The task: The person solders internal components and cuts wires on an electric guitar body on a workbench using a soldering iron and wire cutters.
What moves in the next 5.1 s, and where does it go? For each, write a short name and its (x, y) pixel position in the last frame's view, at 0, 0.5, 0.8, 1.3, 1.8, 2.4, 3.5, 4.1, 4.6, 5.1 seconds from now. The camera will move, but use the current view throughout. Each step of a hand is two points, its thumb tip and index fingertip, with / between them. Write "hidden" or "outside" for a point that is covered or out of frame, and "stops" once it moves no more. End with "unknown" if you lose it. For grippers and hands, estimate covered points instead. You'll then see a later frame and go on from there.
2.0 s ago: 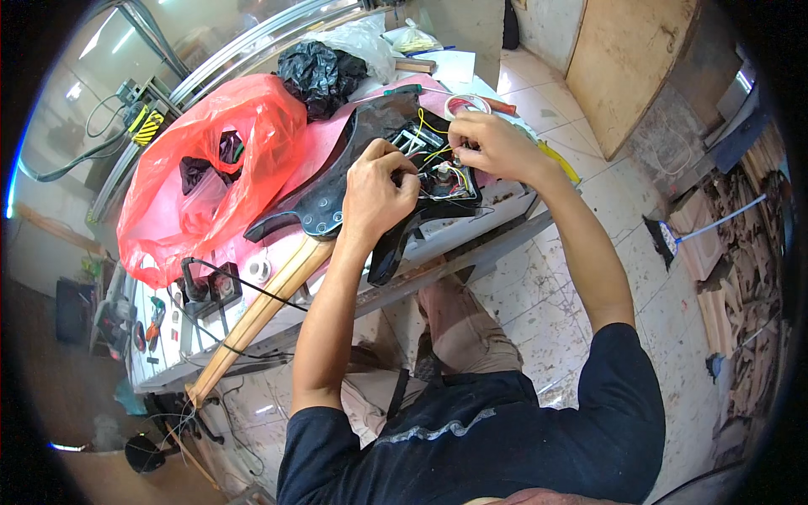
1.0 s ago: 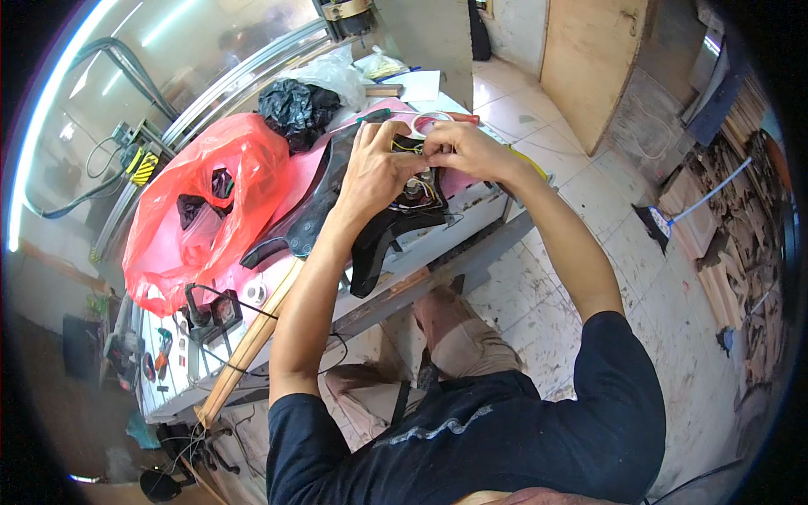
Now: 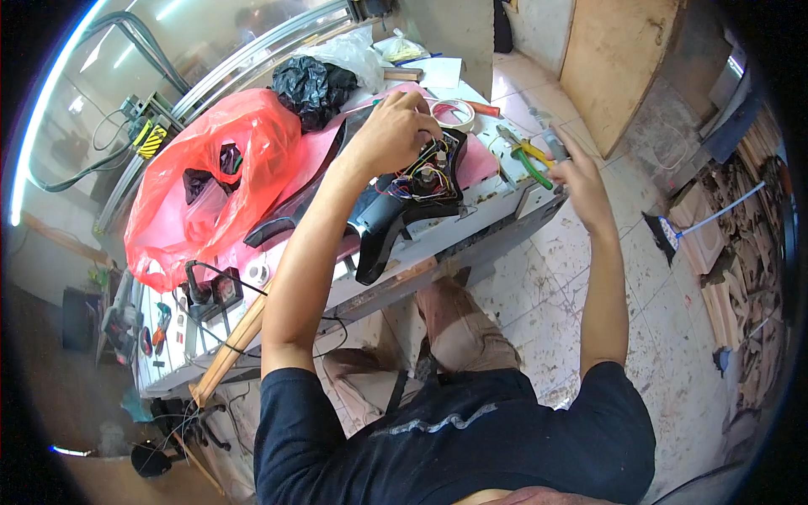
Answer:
grey wire stripper pliers: (549, 139) (552, 155) (554, 161) (518, 173) (503, 170) (497, 168) (492, 163) (494, 163) (494, 163) (498, 154)
thin yellow wire: (432, 148) (437, 149) (440, 149) (444, 150) (461, 132) (461, 137) hidden hidden hidden hidden
left hand: (425, 141)/(437, 138) (419, 160)/(434, 162) (423, 156)/(434, 158) (451, 141)/(450, 135) (460, 138)/(460, 136) (461, 133)/(461, 133) stops
right hand: (558, 169)/(550, 133) (557, 202)/(547, 176) (548, 200)/(538, 179) (514, 202)/(517, 200) (499, 193)/(500, 194) (495, 195)/(501, 186) (494, 192)/(501, 194) (494, 193)/(505, 181) (496, 194)/(505, 173) (503, 192)/(504, 158)

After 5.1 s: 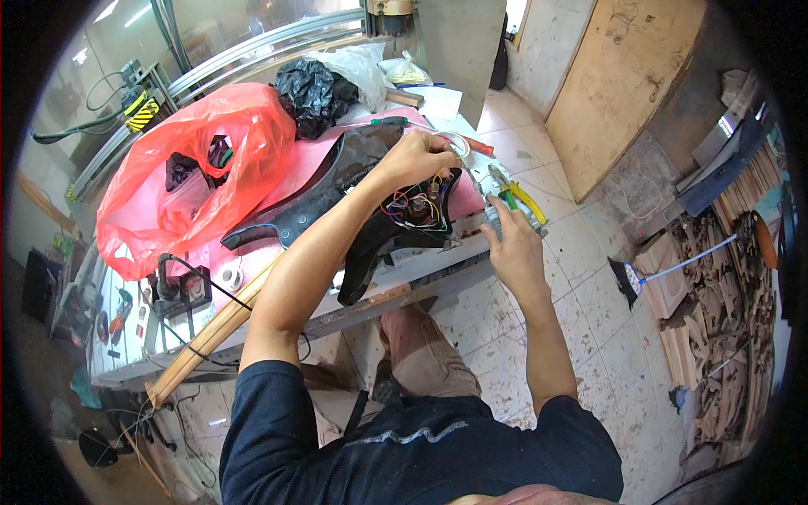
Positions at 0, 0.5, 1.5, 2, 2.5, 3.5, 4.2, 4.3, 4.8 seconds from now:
black corded soldering iron: (164, 276) (164, 276) (164, 276) (164, 276) (164, 276) (167, 277) (349, 223) (438, 221) (501, 219)
white spool of solder: (230, 276) (230, 276) (230, 276) (230, 276) (230, 276) (230, 276) (230, 276) (220, 274) (352, 284)
left hand: (453, 161)/(453, 166) (450, 160)/(450, 170) (345, 145)/(352, 125) (329, 383)/(336, 374) (333, 412)/(339, 404) (307, 407)/(313, 399) (239, 270)/(219, 252) (237, 270)/(220, 255) (355, 286)/(347, 248)
right hand: (487, 228)/(493, 197) (512, 217)/(502, 182) (489, 191)/(498, 181) (348, 242)/(350, 234) (189, 270)/(189, 236) (181, 259)/(166, 257) (391, 283)/(391, 240) (448, 291)/(443, 255) (449, 289)/(486, 264)

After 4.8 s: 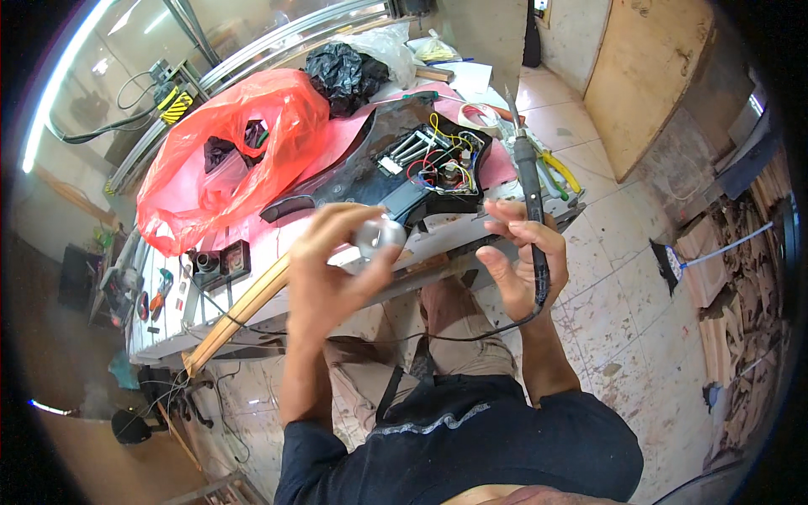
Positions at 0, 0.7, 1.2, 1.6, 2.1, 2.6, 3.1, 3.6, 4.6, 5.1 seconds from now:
black corded soldering iron: (528, 177) (518, 184) (512, 188) (507, 184) (539, 190) (512, 177) (508, 173) stops
white spool of solder: (380, 239) (449, 246) (441, 240) (429, 256) (410, 162) hidden hidden hidden hidden hidden
left hand: (387, 246)/(379, 209) (452, 261)/(455, 226) (446, 251)/(449, 217) (453, 252)/(454, 245) (419, 168)/(415, 160) (434, 157)/(434, 152) (432, 160)/(432, 156) (430, 161)/(430, 156) (430, 155)/(429, 149) (431, 153)/(433, 151)
right hand: (480, 249)/(515, 222) (493, 245)/(512, 228) (483, 252)/(506, 228) (484, 243)/(499, 230) (574, 203)/(556, 185) (533, 166)/(518, 172) (528, 162)/(512, 165) stops

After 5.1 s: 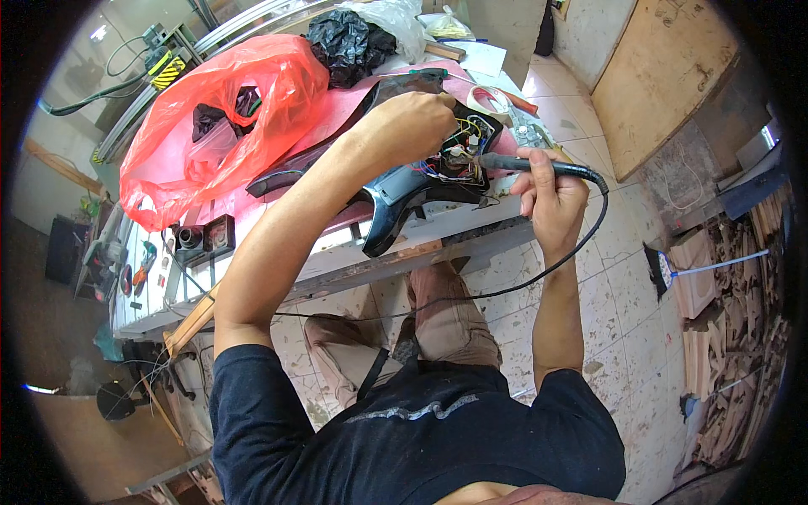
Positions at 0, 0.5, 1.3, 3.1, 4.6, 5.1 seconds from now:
black corded soldering iron: (515, 163) (515, 162) (516, 161) hidden (587, 169) (600, 183)
white spool of solder: hidden hidden hidden (428, 97) (390, 109) (390, 134)
left hand: (434, 135)/(436, 133) (433, 144)/(436, 134) (435, 144)/(438, 136) (437, 108)/(434, 98) (399, 122)/(398, 109) (418, 111)/(419, 103)

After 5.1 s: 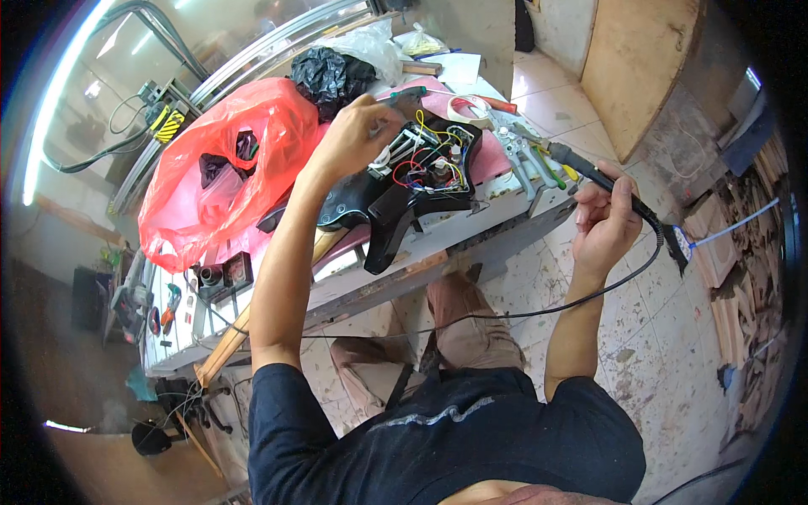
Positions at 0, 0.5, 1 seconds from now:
black corded soldering iron: (581, 165) (588, 177) (580, 182)
thin yellow wire: (424, 125) (454, 142) (453, 144)
left hand: (399, 132)/(399, 124) (449, 149)/(434, 147) (441, 164)/(423, 149)
right hand: (626, 178)/(598, 166) (635, 191)/(607, 178) (626, 194)/(600, 182)

